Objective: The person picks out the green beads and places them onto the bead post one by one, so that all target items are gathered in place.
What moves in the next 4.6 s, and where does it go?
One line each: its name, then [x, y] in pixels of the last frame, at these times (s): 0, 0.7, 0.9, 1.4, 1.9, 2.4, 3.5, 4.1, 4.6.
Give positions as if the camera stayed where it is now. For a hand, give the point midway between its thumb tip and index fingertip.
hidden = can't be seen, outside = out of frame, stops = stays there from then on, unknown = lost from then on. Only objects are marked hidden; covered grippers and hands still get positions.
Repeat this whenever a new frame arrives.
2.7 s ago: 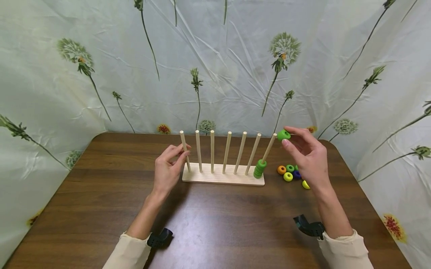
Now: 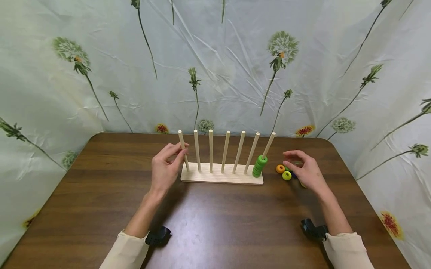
green wooden bead: [289, 167] [289, 167] [289, 167] [289, 167] [287, 167] [289, 154] [285, 138] [282, 133] [276, 133]
right hand: [283, 158] [289, 164] [289, 164] [285, 166] [284, 163] [286, 151] [282, 139] [282, 134] [275, 134]

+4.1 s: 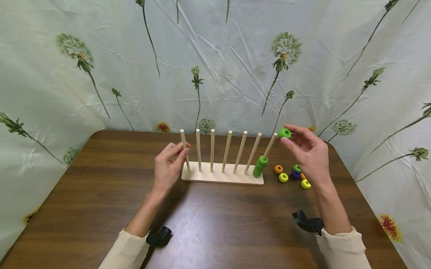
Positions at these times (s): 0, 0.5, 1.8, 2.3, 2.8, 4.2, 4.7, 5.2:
green wooden bead: [284, 134] [277, 134] [265, 157] stops
green wooden bead: hidden hidden [307, 170] [307, 170] [307, 170] [306, 171] [306, 159] [303, 150]
right hand: [284, 135] [277, 134] [300, 144] [304, 155] [306, 162] [303, 170] [304, 157] [299, 148]

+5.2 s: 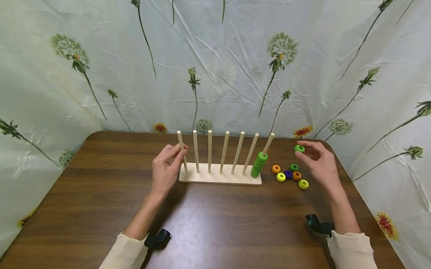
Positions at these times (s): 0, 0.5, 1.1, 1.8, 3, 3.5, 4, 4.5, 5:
green wooden bead: [300, 149] [292, 142] [281, 139] [278, 135] [264, 152] stops
right hand: [296, 148] [292, 142] [281, 140] [278, 135] [276, 145] [280, 152] [285, 158] [292, 164] [292, 166]

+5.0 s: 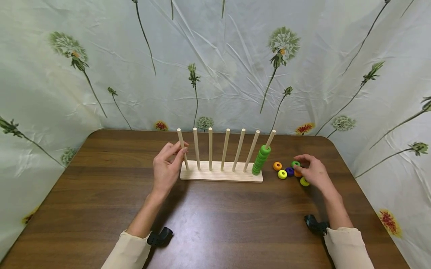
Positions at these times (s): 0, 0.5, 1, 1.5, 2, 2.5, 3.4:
green wooden bead: [296, 164] [296, 165] [295, 155] [290, 148] [287, 139] [283, 134] [278, 131]
right hand: [294, 163] [292, 163] [291, 153] [287, 146] [284, 139] [284, 134] [279, 130]

